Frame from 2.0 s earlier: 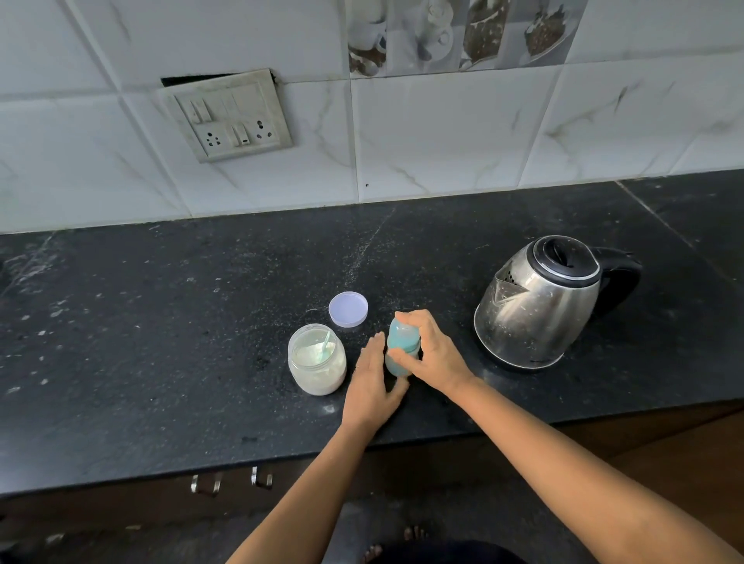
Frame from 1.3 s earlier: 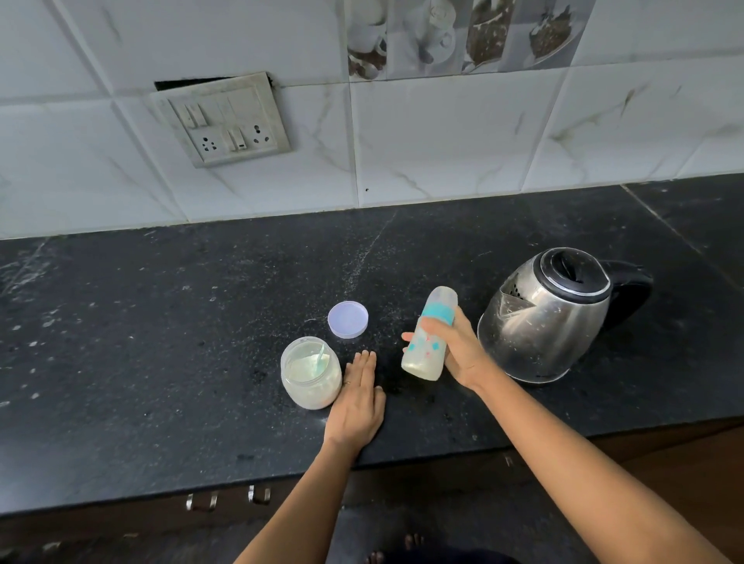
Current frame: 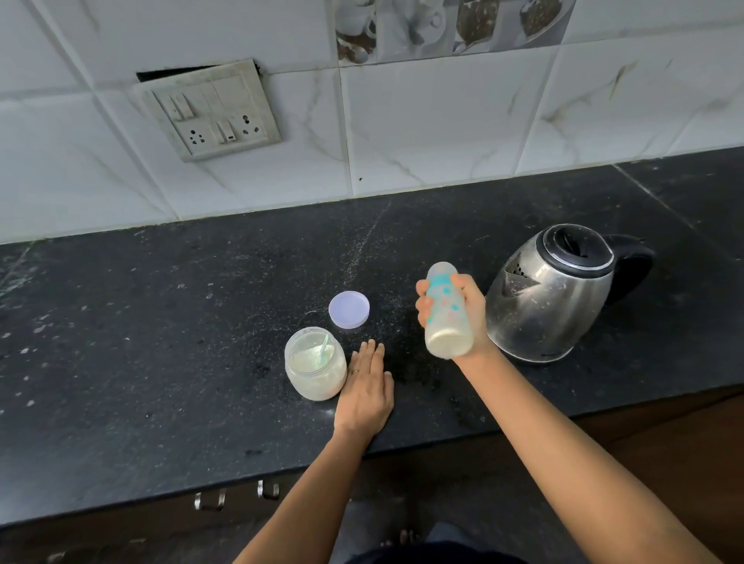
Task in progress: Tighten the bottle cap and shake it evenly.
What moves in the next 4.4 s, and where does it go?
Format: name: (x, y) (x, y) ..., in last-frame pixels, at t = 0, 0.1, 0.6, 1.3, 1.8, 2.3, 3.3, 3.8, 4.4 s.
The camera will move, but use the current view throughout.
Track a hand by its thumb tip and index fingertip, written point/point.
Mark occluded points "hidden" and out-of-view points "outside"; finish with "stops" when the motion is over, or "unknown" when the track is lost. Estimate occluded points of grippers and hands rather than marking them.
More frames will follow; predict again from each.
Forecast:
baby bottle with teal collar: (446, 310) (447, 320) (434, 320) (432, 318) (433, 320) (441, 319) (434, 332) (446, 300) (449, 306)
left hand: (385, 375)/(378, 356) (385, 373)/(378, 353) (387, 370)/(379, 348) stops
right hand: (447, 278)/(426, 285) (441, 283)/(424, 291) (425, 281)/(416, 293) (429, 279)/(421, 285) (430, 283)/(424, 287) (445, 282)/(431, 294) (427, 291)/(421, 288) (453, 261)/(442, 269) (461, 271)/(444, 281)

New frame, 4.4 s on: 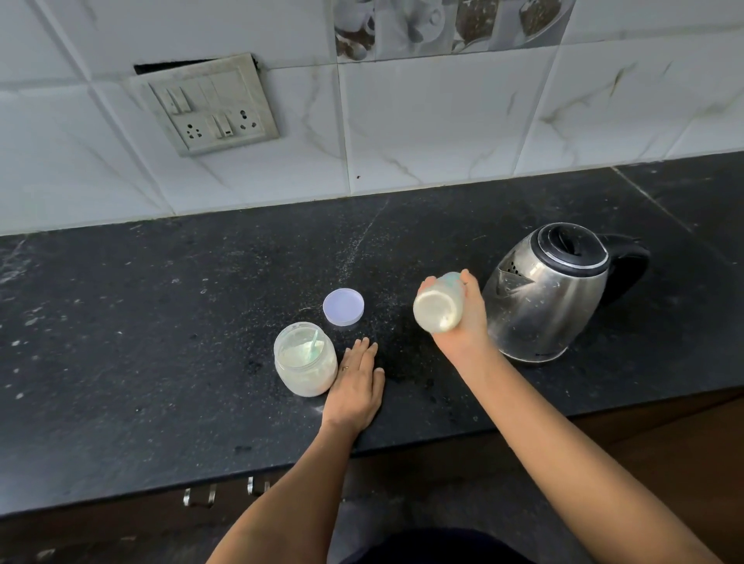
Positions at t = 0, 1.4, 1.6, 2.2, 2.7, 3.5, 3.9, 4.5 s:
baby bottle with teal collar: (442, 303) (430, 301) (430, 320) (432, 331) (445, 338) (443, 332) (444, 319) (435, 320)
right hand: (455, 269)/(437, 278) (443, 264)/(422, 269) (430, 279)/(409, 288) (432, 288)/(411, 298) (439, 294)/(420, 297) (438, 295)/(408, 304) (449, 280)/(423, 293) (440, 289)/(409, 285)

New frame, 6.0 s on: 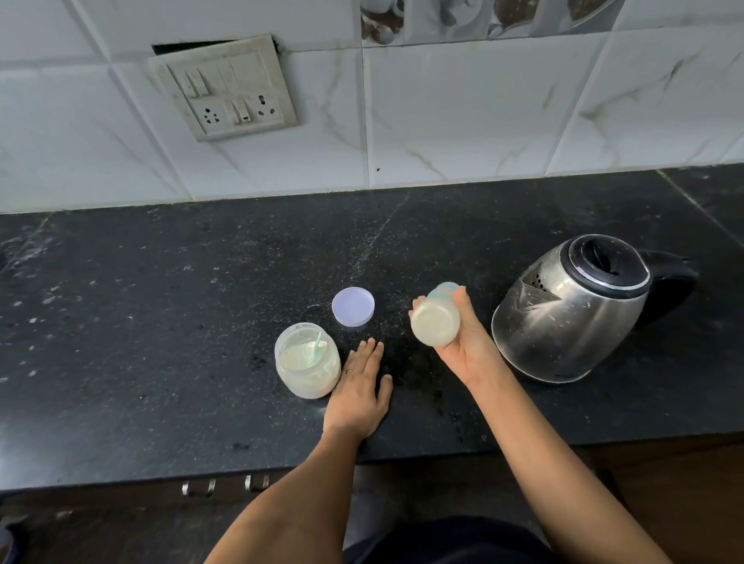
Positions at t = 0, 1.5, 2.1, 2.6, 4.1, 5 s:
baby bottle with teal collar: (438, 315) (450, 317) (453, 318) (453, 313) (441, 310) (440, 325)
right hand: (455, 287)/(431, 288) (463, 291)/(419, 285) (450, 293)/(414, 285) (462, 281)/(426, 280) (450, 293)/(415, 283) (446, 302)/(415, 289)

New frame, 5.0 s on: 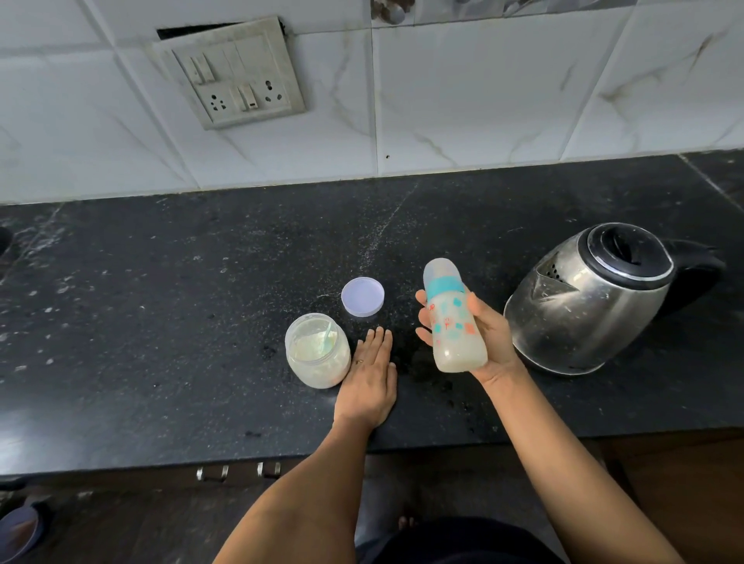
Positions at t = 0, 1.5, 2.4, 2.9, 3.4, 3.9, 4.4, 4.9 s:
baby bottle with teal collar: (452, 316) (461, 315) (454, 335) (449, 315) (457, 328) (463, 323) (471, 333) (463, 323)
right hand: (459, 293)/(425, 279) (476, 293)/(457, 280) (459, 306)/(433, 291) (459, 297)/(446, 281) (471, 288)/(438, 292) (457, 297)/(427, 287) (465, 302)/(423, 305) (479, 296)/(445, 286)

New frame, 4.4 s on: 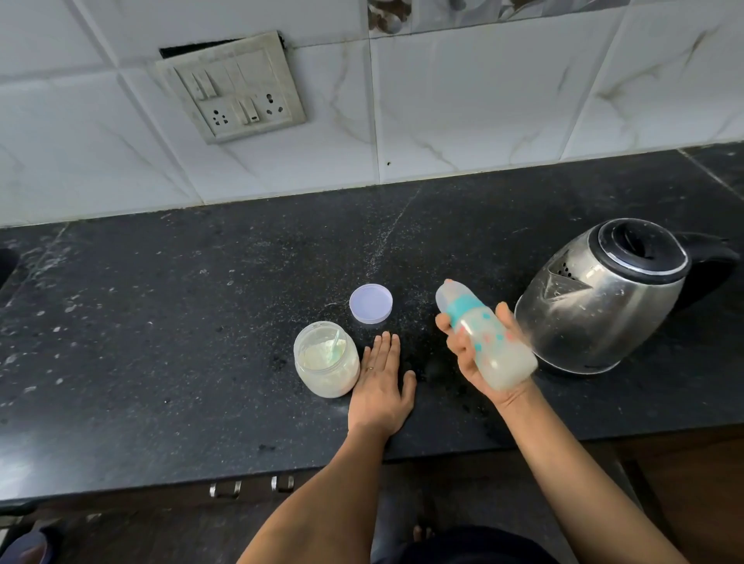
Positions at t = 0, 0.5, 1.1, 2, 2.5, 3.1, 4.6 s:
baby bottle with teal collar: (485, 335) (476, 325) (460, 323) (471, 331) (460, 339) (459, 329) (456, 324)
right hand: (477, 303)/(433, 309) (492, 297)/(455, 289) (469, 292)/(438, 288) (477, 307)/(449, 306) (462, 312)/(443, 304) (473, 298)/(449, 298) (469, 298)/(444, 300)

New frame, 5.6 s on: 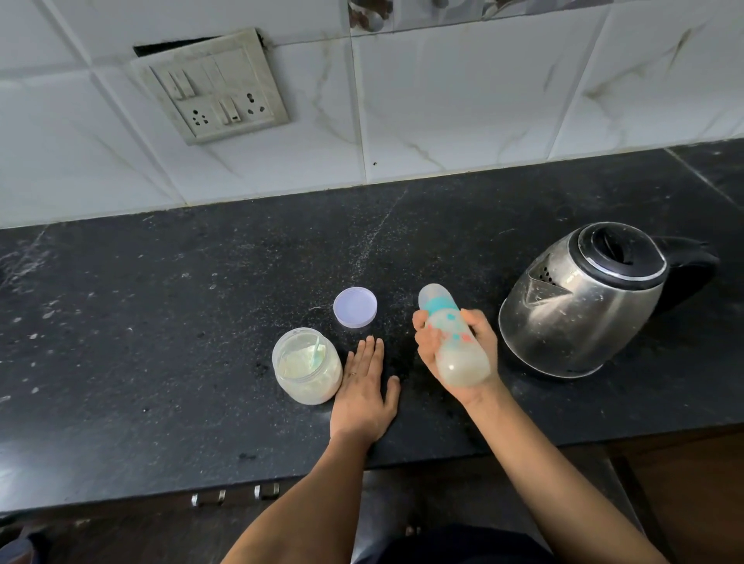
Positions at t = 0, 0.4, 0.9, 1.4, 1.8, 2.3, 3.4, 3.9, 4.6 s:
baby bottle with teal collar: (452, 335) (448, 321) (451, 329) (458, 314) (464, 318) (453, 316) (449, 322) (447, 321) (434, 304)
right hand: (449, 309)/(419, 306) (450, 286)/(424, 291) (451, 286)/(427, 293) (483, 275)/(432, 286) (461, 286)/(422, 278) (465, 277)/(430, 285) (452, 284)/(428, 267) (454, 292)/(430, 269) (448, 289)/(441, 260)

